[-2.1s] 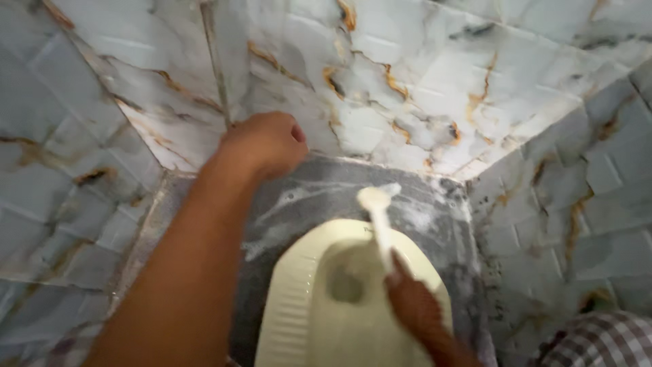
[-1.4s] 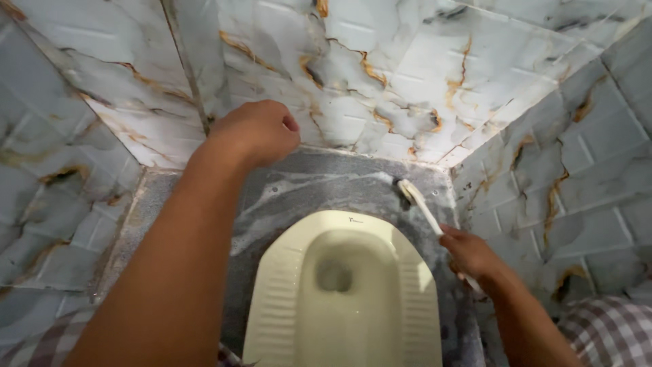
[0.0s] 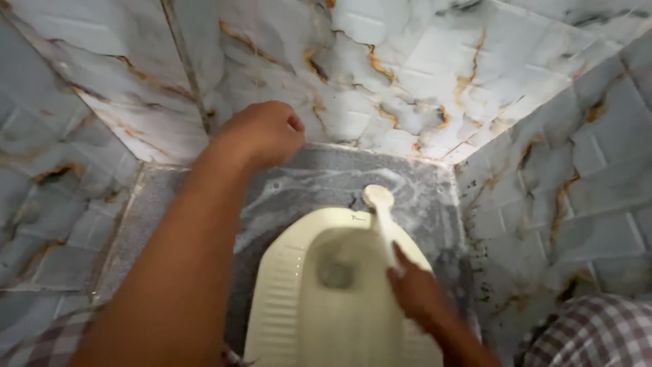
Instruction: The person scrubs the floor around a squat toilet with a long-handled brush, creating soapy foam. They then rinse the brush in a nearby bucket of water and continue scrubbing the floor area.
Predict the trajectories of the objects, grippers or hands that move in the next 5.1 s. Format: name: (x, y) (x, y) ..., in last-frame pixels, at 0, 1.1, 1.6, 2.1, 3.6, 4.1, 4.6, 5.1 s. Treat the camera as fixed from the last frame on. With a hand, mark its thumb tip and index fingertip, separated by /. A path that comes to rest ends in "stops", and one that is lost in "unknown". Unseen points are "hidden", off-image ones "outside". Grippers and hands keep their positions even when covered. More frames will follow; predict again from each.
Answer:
white long-handled scrub brush: (387, 226) (413, 250) (295, 248) (332, 226) (386, 223) (345, 217) (337, 215) (325, 204)
left hand: (294, 140)/(296, 134) (303, 135)/(305, 129) (300, 137)/(301, 133) (298, 132)/(299, 127) (301, 135)/(301, 129) (305, 134)/(304, 127) stops
right hand: (384, 269)/(391, 242) (407, 280)/(411, 267) (318, 293)/(317, 256) (346, 278)/(348, 244) (397, 268)/(401, 239) (371, 262)/(377, 235) (356, 264)/(361, 235) (380, 244)/(391, 225)

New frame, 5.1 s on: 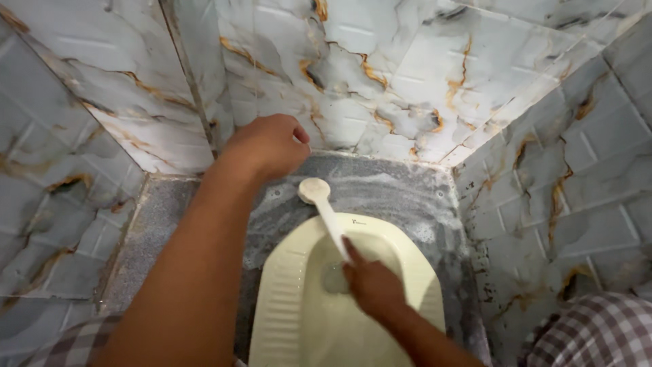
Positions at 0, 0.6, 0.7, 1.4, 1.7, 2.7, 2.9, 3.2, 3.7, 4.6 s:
white long-handled scrub brush: (329, 219) (364, 203) (422, 202) (429, 201) (304, 196) (440, 188) (413, 197) (428, 187) (401, 212) (306, 192)
left hand: (301, 154)/(301, 146) (307, 155)/(308, 149) (305, 155)/(307, 151) (293, 153)/(293, 148) (287, 152)/(290, 146) (269, 152)/(271, 147) (274, 153)/(276, 148) (278, 150)/(279, 141) (277, 153)/(279, 150) (263, 151)/(263, 149)
right hand: (386, 256)/(397, 236) (407, 243)/(420, 226) (433, 241)/(448, 225) (420, 226)/(432, 207) (359, 237)/(373, 219) (440, 211)/(448, 200) (427, 225)/(432, 210) (434, 214)/(439, 200) (396, 250)/(407, 223) (356, 224)/(358, 197)

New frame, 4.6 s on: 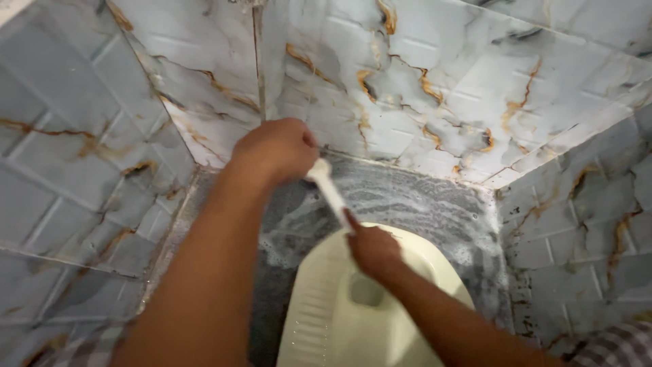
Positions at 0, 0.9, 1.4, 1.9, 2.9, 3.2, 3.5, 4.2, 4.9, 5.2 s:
white long-handled scrub brush: (332, 197) (315, 181) (312, 187) (309, 179) (296, 195) (310, 231) (314, 187) (359, 189) (397, 192) (370, 198)
left hand: (307, 152)/(307, 149) (275, 150)/(276, 146) (277, 147)/(278, 145) (275, 141)/(276, 139) (260, 127)/(260, 126) (255, 128)/(259, 125) (258, 127)/(260, 123) (259, 136)/(260, 132) (268, 134)/(267, 131) (271, 136)/(273, 136)
right hand: (379, 235)/(384, 209) (327, 207)/(329, 187) (324, 226)/(321, 193) (317, 215)/(313, 186) (306, 231)/(305, 202) (331, 275)/(330, 244) (326, 223)/(327, 197) (359, 219)/(363, 195) (394, 221)/(399, 206) (375, 225)/(378, 205)

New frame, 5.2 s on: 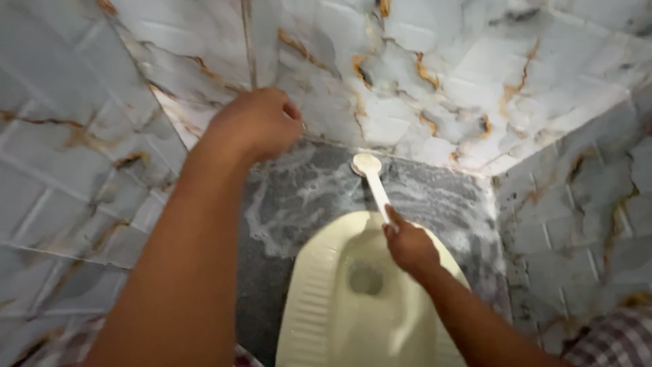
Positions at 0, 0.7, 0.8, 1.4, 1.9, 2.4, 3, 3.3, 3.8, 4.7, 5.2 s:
white long-handled scrub brush: (379, 195) (448, 221) (420, 219) (436, 233) (452, 232) (445, 247) (432, 264) (389, 246) (327, 254) (370, 238) (408, 245)
left hand: (289, 122)/(290, 124) (314, 127)/(312, 122) (315, 129)/(314, 123) (323, 132)/(319, 127) (320, 124)/(319, 121) (315, 119)/(314, 113) (325, 121)/(323, 113) (328, 128)/(324, 119) (333, 126)/(329, 121) (323, 126)/(323, 120) (329, 134)/(325, 128)
right hand: (382, 223)/(386, 203) (436, 253)/(446, 234) (410, 254)/(419, 233) (409, 256)/(417, 236) (430, 263)/(437, 243) (422, 270)/(438, 251) (411, 296)/(423, 272) (390, 289)/(397, 262) (365, 295)/(366, 264) (384, 293)/(382, 259) (417, 293)/(422, 267)

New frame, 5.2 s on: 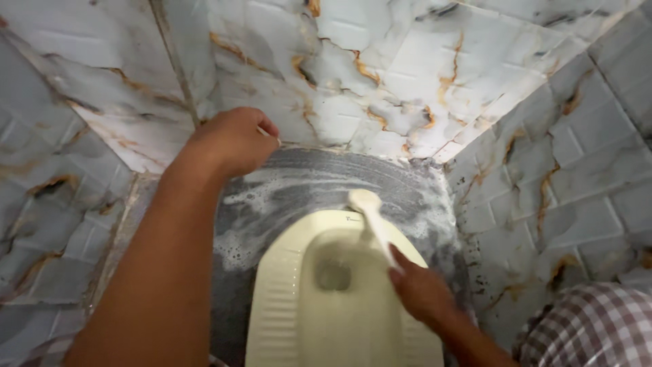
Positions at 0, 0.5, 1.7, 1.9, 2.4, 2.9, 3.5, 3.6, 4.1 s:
white long-handled scrub brush: (378, 230) (383, 241) (420, 218) (392, 220) (433, 238) (429, 239) (448, 199) (452, 193) (447, 197)
left hand: (270, 143)/(268, 137) (283, 144)/(281, 137) (282, 141)/(279, 135) (285, 143)/(281, 135) (285, 146)/(284, 138) (287, 146)/(287, 137) stops
right hand: (393, 274)/(395, 248) (413, 300)/(420, 282) (410, 253)/(419, 240) (396, 258)/(404, 243) (424, 265)/(436, 256) (424, 268)/(436, 252) (453, 221)/(463, 211) (450, 215)/(456, 206) (448, 221)/(456, 210)

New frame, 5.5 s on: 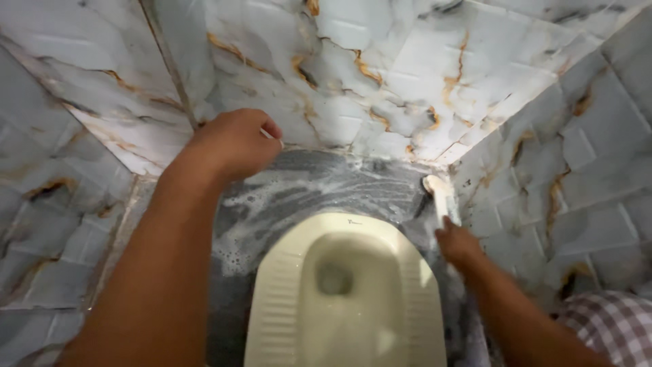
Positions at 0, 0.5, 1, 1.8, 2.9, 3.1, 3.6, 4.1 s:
white long-handled scrub brush: (441, 207) (387, 213) (405, 212) (445, 193) (408, 192) (409, 187) (369, 193) (388, 197)
left hand: (273, 148)/(273, 141) (280, 153)/(278, 144) (280, 155)/(279, 148) (281, 150)/(280, 142) (279, 148)/(277, 139) (275, 149)/(276, 139) (272, 152)/(269, 142) (259, 151)/(257, 143)
right hand: (441, 231)/(449, 220) (393, 246)/(401, 224) (403, 242)/(411, 224) (445, 216)/(450, 203) (417, 215)/(423, 199) (405, 218)/(412, 198) (392, 219)/(398, 201) (389, 226)/(394, 206)

